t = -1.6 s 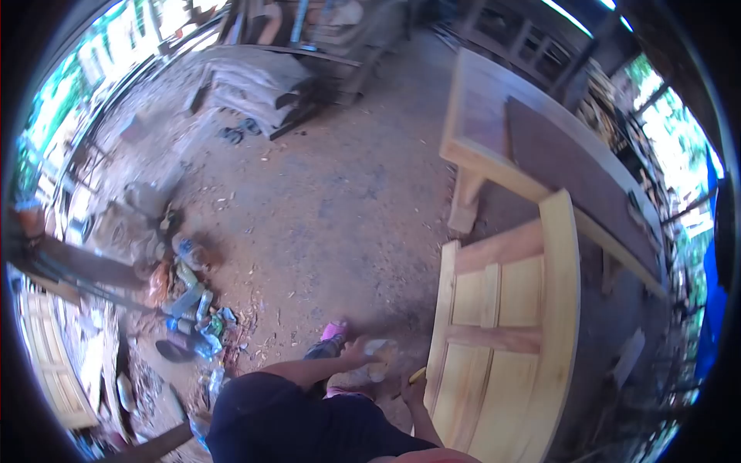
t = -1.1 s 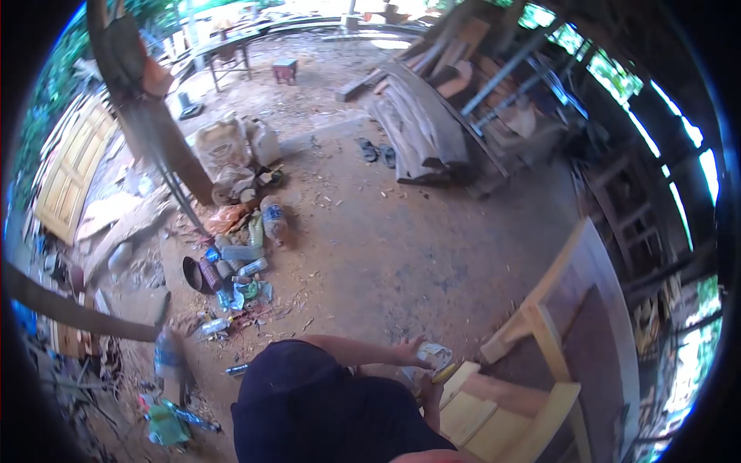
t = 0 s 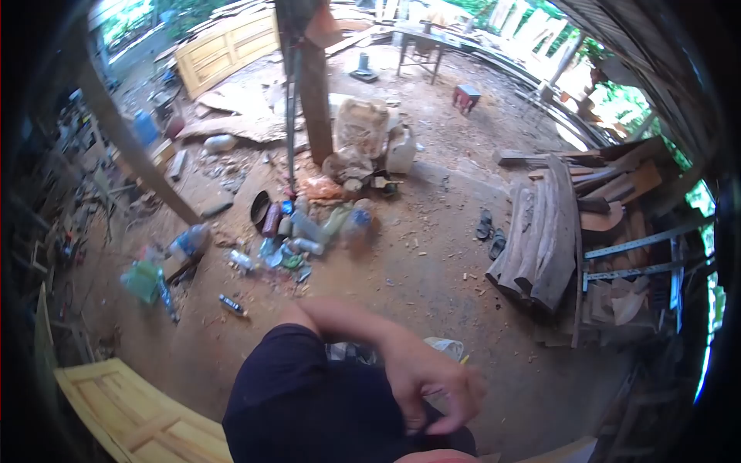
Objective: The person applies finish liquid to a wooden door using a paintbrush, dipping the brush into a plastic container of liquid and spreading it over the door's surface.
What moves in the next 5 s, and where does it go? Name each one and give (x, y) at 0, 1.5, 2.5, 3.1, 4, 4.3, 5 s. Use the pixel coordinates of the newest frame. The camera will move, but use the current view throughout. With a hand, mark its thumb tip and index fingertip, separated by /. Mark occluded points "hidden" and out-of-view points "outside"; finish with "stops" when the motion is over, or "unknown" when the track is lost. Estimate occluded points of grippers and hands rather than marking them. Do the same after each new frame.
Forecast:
yellow-handled paintbrush: (464, 360) (508, 86) (476, 61) (446, 46) (391, 36) (361, 34) (314, 33)
clear plastic container: (443, 351) (494, 85) (469, 62) (440, 48) (389, 40) (362, 35) (316, 34)
left hand: (408, 444)/(428, 428) (525, 30)/(539, 30) (506, 27)/(518, 28) (468, 17)/(475, 16) (394, 31)/(385, 36) (363, 30)/(357, 39) (318, 29)/(315, 40)
right hand: (429, 313)/(430, 315) (504, 85)/(506, 91) (477, 61)/(478, 63) (445, 47)/(446, 49) (392, 37)/(394, 39) (363, 33)/(363, 34) (316, 32)/(315, 33)

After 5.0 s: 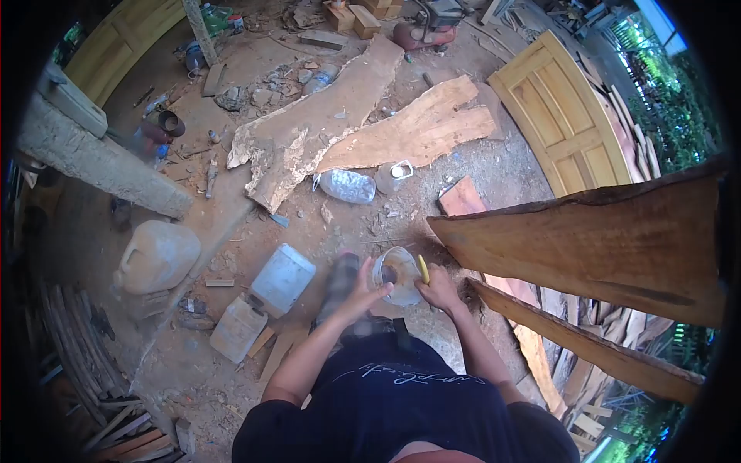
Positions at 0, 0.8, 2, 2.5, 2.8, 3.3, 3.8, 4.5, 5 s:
yellow-handled paintbrush: (424, 274) (400, 83) (499, 79) (515, 106) (523, 125) hidden hidden (616, 159) (593, 146)
clear plastic container: (397, 275) (383, 77) (469, 48) (511, 50) (528, 72) (566, 97) (568, 108) (564, 135) (555, 155)
left hand: (392, 286)/(372, 265) (383, 76)/(356, 72) (469, 38)/(462, 50) (513, 43)/(509, 54) (529, 65)/(527, 75) (568, 92)/(565, 99) (568, 101)/(565, 108) (566, 130)/(560, 134) (557, 152)/(552, 156)
right hand: (417, 281)/(424, 280) (399, 85)/(401, 90) (497, 72)/(497, 82) (516, 105)/(517, 109) (526, 128)/(525, 130) (562, 144)/(558, 147) (581, 153)/(575, 155) (618, 156)/(619, 158) (593, 143)/(594, 142)

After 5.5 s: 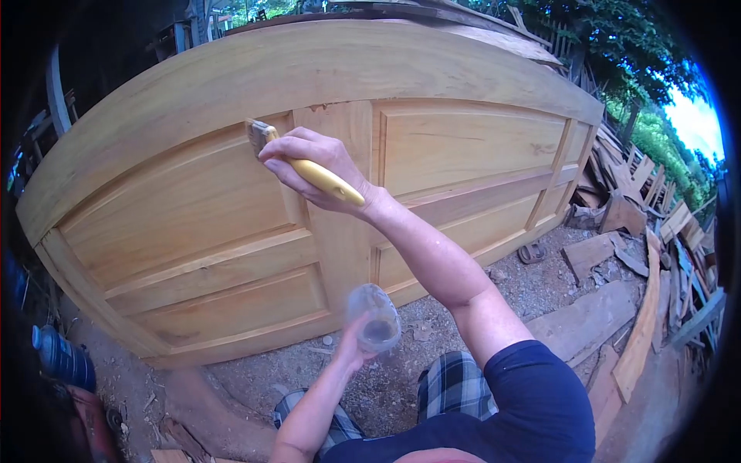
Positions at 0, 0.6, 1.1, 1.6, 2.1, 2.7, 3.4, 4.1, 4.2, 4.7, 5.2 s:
yellow-handled paintbrush: (295, 162) (389, 56) (494, 50) (402, 133) (538, 128) (415, 220) (529, 189) (527, 144) (549, 150) (470, 195) (453, 225)
clear plastic container: (373, 319) (371, 327) (369, 330) (370, 329) (365, 333) (371, 332) (369, 337) (374, 333) stops
left hand: (367, 315)/(368, 314) (361, 320)/(363, 320) (362, 324)/(362, 323) (363, 320)/(363, 325) (356, 325)/(359, 331) (360, 327)/(366, 326) (357, 333)/(365, 331) (362, 325)/(368, 326) stops
right hand: (278, 160)/(274, 147) (382, 43)/(400, 42) (494, 38)/(496, 40) (393, 135)/(388, 126) (533, 122)/(537, 124) (425, 244)/(418, 230) (528, 187)/(527, 185) (543, 145)/(539, 143) (555, 149)/(553, 149) (475, 204)/(473, 198) (444, 240)/(448, 237)

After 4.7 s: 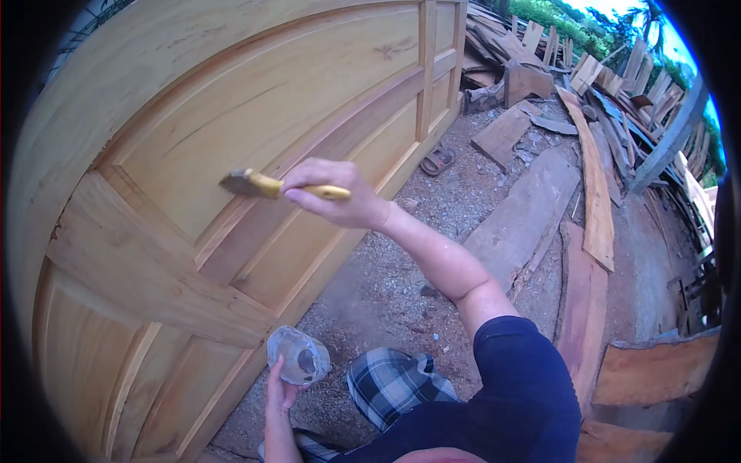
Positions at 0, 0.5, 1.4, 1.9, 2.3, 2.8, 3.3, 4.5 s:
yellow-handled paintbrush: (276, 188) (289, 225) (323, 221) (316, 298) (390, 199) (288, 296) (334, 199) (286, 319)
clear plastic container: (298, 355) (293, 358) (292, 372) (300, 372) (298, 375) (302, 368) (301, 368) (207, 393)
left hand: (279, 358)/(290, 349) (275, 361)/(286, 353) (276, 375)/(283, 365) (287, 372)/(293, 365) (284, 375)/(290, 368) (291, 365)/(297, 363) (288, 365)/(294, 364) (194, 404)/(200, 387)
right hand: (289, 197)/(284, 189) (288, 251)/(291, 244) (321, 239)/(322, 235) (331, 299)/(328, 301) (390, 202)/(389, 203) (314, 316)/(308, 310) (329, 214)/(331, 213) (310, 338)/(305, 336)

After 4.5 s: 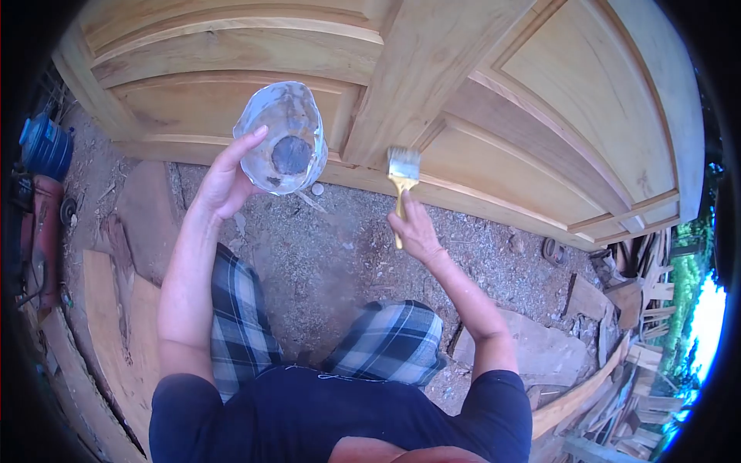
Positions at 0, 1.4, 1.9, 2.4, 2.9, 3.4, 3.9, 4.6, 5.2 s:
yellow-handled paintbrush: (402, 188) hidden (347, 131) hidden (334, 158) (342, 174) (276, 168) (184, 152) (147, 132)
clear plastic container: (281, 138) (254, 124) (220, 118) (237, 117) (194, 130) (139, 183) (92, 250) (122, 265) (125, 260)
left hand: (258, 127)/(275, 124) (226, 120)/(256, 112) (187, 118)/(222, 109) (208, 113)/(237, 111) (166, 130)/(187, 123) (101, 199)/(136, 172) (78, 266)/(93, 244) (112, 277)/(123, 264) (114, 271)/(126, 258)

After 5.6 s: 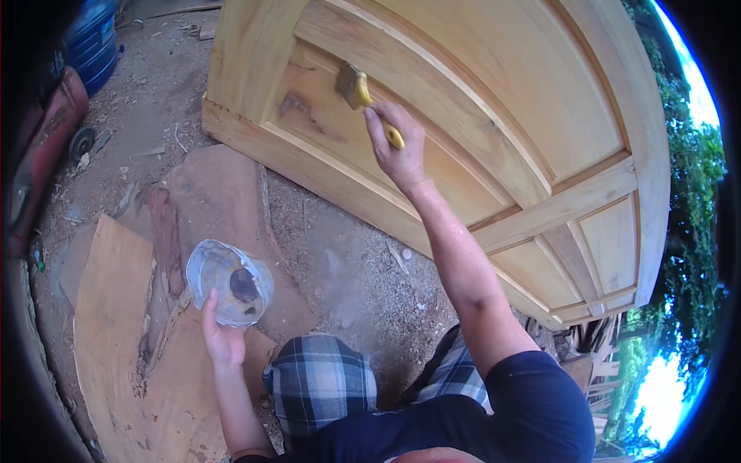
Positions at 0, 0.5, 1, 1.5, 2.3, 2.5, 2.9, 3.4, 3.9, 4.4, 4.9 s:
yellow-handled paintbrush: (365, 98) (557, 233) outside (546, 229) outside (277, 60) outside (227, 88) (211, 106) (243, 122) (284, 99)
clear plastic container: (229, 285) (255, 263) (236, 275) (247, 268) (235, 284) (234, 282) (249, 288) (249, 288) (260, 289) stops
left hand: (211, 294)/(221, 278) (234, 270)/(244, 256) (217, 285)/(228, 270) (229, 277)/(240, 264) (219, 297)/(228, 283) (218, 294)/(226, 278) (236, 299)/(237, 284) (235, 298)/(238, 279) (246, 296)/(246, 277) (244, 286)/(245, 268) (249, 288)/(247, 271)
right hand: (368, 114)/(371, 111) (556, 246)/(553, 244) outside (555, 244)/(552, 240) outside (270, 94)/(268, 84) outside (228, 113)/(224, 107) (212, 101)/(216, 101) (238, 112)/(245, 114) (232, 114)/(214, 103)

